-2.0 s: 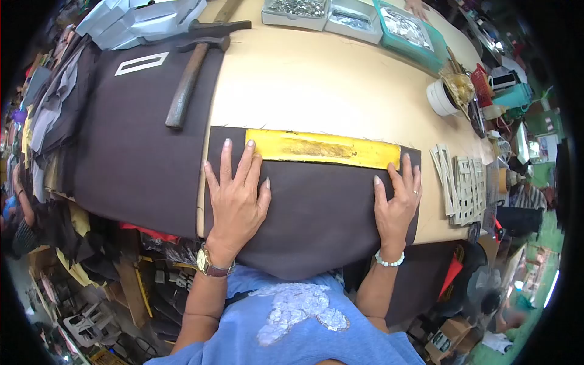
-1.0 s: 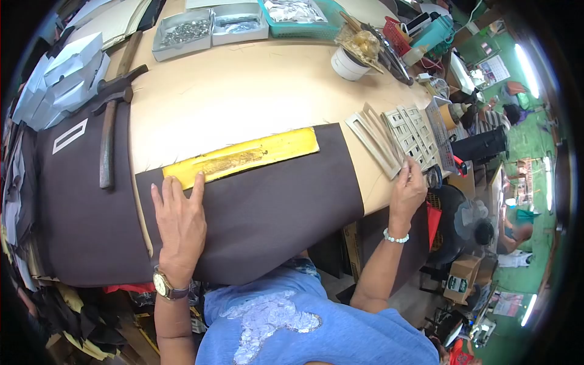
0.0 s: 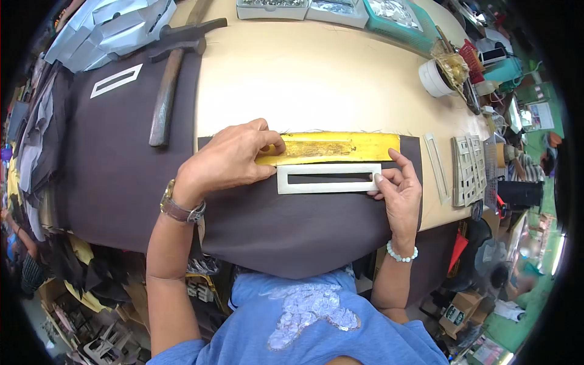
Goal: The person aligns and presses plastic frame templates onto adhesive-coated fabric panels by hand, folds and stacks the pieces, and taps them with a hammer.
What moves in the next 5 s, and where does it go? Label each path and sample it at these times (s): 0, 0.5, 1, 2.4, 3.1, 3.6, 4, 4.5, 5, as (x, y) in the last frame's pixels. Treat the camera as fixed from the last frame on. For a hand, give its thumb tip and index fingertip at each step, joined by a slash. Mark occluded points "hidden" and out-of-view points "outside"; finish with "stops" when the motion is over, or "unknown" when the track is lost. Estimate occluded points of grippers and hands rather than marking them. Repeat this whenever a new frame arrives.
yellow rectangular guide strip: (328, 147) (328, 147) (328, 147) (328, 147) (328, 147) (328, 147) (328, 147) (323, 141) (370, 60)
dark brown fabric panel: (310, 213) (310, 213) (310, 213) (310, 213) (310, 213) (310, 213) (310, 213) (310, 213) (324, 202)
left hand: (270, 166)/(274, 149) (274, 179)/(277, 148) (275, 180)/(276, 151) (275, 202)/(288, 193) (262, 205)/(288, 190) (261, 205)/(285, 187) (259, 213)/(272, 193) (260, 216)/(234, 182) (259, 219)/(243, 193)
right hand: (377, 175)/(387, 152) (375, 176)/(385, 153) (376, 175)/(387, 157) (383, 177)/(381, 172) (371, 190)/(373, 163) (301, 214)/(298, 183) (379, 205)/(379, 180) (351, 148)/(345, 129) (418, 189)/(431, 183)

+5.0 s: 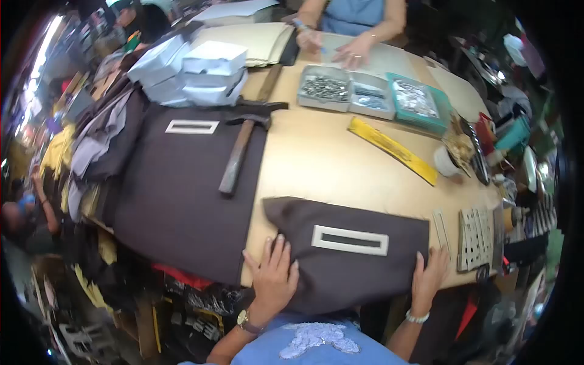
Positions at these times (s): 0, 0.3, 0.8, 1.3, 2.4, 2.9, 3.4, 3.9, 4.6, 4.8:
white slotted rectangular frame: (350, 241) (283, 234) (146, 144) (189, 121) (191, 125) stops
dark brown fabric panel: (345, 261) (288, 258) (177, 216) (197, 195) (190, 189) stops
wooden-handled hammer: (239, 149) (239, 149) (239, 149) (239, 149) (239, 149) (239, 149) (255, 144) (201, 154) (238, 142) (238, 142)
left hand: (293, 265)/(286, 243) (195, 280)/(168, 261) (110, 162)/(95, 149) (167, 133)/(154, 126) (187, 128)/(168, 122) (211, 126)/(195, 116) (222, 131)/(194, 118) (216, 134)/(197, 119) (208, 125)/(196, 117) (208, 125)/(196, 116)
right hand: (423, 255)/(436, 250) (395, 228)/(400, 221) (233, 155)/(228, 145) (240, 144)/(253, 120) (245, 140)/(259, 121) (265, 131)/(275, 111) (245, 135)/(268, 105) (191, 139)/(198, 111) (204, 180)/(218, 151) (258, 236)/(265, 203)

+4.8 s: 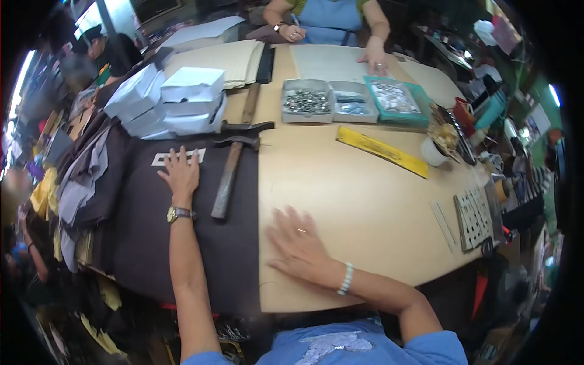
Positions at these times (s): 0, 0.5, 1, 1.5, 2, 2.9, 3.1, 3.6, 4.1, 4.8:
yellow rectangular guide strip: (383, 151) (383, 151) (383, 151) (383, 151) (383, 151) (383, 151) (383, 151) (383, 153) (395, 127) (369, 242)
dark brown fabric panel: hidden hidden hidden hidden hidden (342, 260) (351, 259) (343, 268) (347, 259) (357, 267)
left hand: (195, 155)/(180, 147) (236, 160)/(216, 122) (379, 292)/(371, 257) (382, 292)/(393, 261) (382, 294)/(391, 268) (286, 254)/(263, 234) (382, 298)/(379, 254) (319, 319)/(319, 282) (381, 305)/(380, 266) (339, 295)/(319, 261)
right hand: (269, 261)/(270, 228) (386, 261)/(384, 236) (429, 293)/(396, 284) (469, 269)/(469, 260) (464, 301)/(460, 298) (389, 262)/(405, 238) (399, 254)/(413, 229) (375, 154)/(386, 143) (423, 125)/(428, 120) (410, 259)/(425, 239)

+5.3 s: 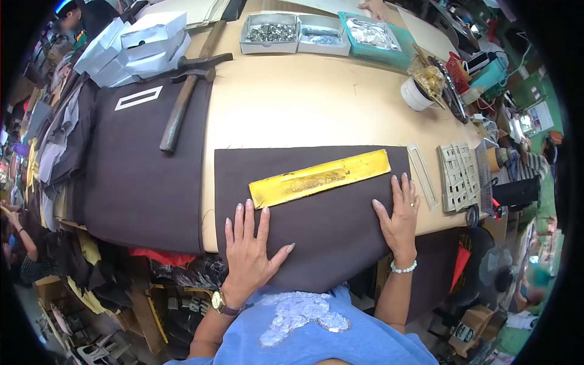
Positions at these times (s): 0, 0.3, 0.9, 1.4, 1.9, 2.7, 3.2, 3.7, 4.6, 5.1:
yellow rectangular guide strip: (320, 178) (322, 175) (320, 159) stops
left hand: (286, 247)/(261, 207) (263, 206)/(254, 174) (254, 185)/(256, 171) (254, 185)/(257, 170) (253, 185)/(256, 169) (253, 185)/(256, 169) (253, 186)/(256, 168) (252, 185)/(257, 168) (252, 185)/(257, 167) (255, 185)/(270, 160)
right hand: (376, 202)/(397, 178) (384, 178)/(394, 164) (377, 185)/(384, 170) (373, 185)/(385, 166) (374, 185)/(385, 166) (374, 185)/(386, 166) (374, 184)/(387, 165) (375, 185)/(387, 165) (376, 179)/(387, 165) (393, 178)/(400, 166)

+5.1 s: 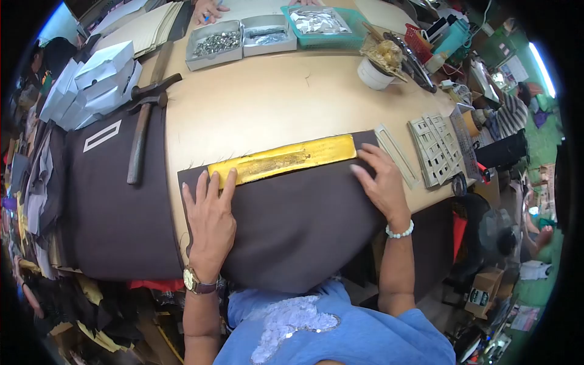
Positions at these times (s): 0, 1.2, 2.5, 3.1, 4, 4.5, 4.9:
yellow rectangular guide strip: (283, 159) (283, 159) (283, 159) (283, 159) (283, 159) (281, 159) (313, 90)
white slotted rectangular frame: (397, 155) (300, 187) (288, 187) (286, 186) (285, 179) stops
dark brown fabric panel: (290, 217) (290, 217) (290, 217) (290, 217) (290, 217) (290, 217) (283, 197)
left hand: (219, 201)/(228, 174) (225, 172)/(231, 170) (237, 193)/(230, 172) (236, 217)/(247, 200) (232, 218)/(251, 198) (213, 228)/(201, 201) (222, 225)/(198, 207)
right hand: (361, 166)/(367, 152) (335, 173)/(336, 153) (332, 170)/(341, 153) (291, 191)/(292, 175) (317, 195)/(340, 164) (321, 174)/(336, 142) (346, 122)/(363, 103)

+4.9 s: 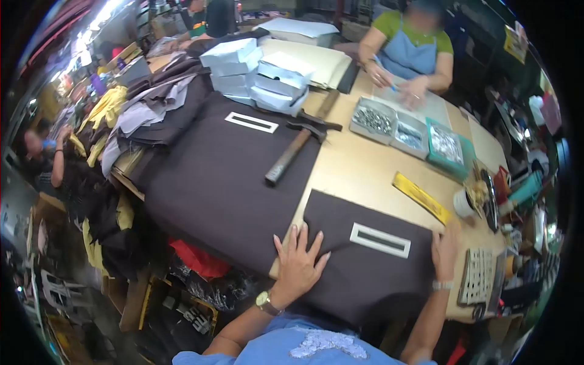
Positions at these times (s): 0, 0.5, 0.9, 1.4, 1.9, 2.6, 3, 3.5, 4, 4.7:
white slotted rectangular frame: (381, 240) (294, 216) (210, 132) (250, 120) stops
dark brown fabric panel: (365, 262) (291, 249) (221, 200) (242, 186) (241, 183) (235, 184) stops
wooden-handled hammer: (294, 150) (294, 150) (294, 150) (294, 150) (294, 150) (294, 150) (318, 132) (322, 156) (287, 143) (301, 146)
left hand: (326, 256)/(318, 233) (199, 246)/(192, 217) (149, 139)/(144, 118) (219, 115)/(202, 103) (231, 119)/(213, 111) (279, 124)/(258, 112) (280, 125)/(260, 114) (280, 133)/(260, 118) (283, 124)/(260, 116) (275, 124)/(261, 113)
right hand: (434, 231)/(449, 223) (397, 235)/(404, 238) (297, 177)/(291, 165) (301, 149)/(309, 140) (302, 149)/(312, 140) (314, 147)/(325, 135) (315, 146)/(328, 127) (323, 141)/(342, 126) (284, 124)/(303, 109) (315, 205)/(325, 187)

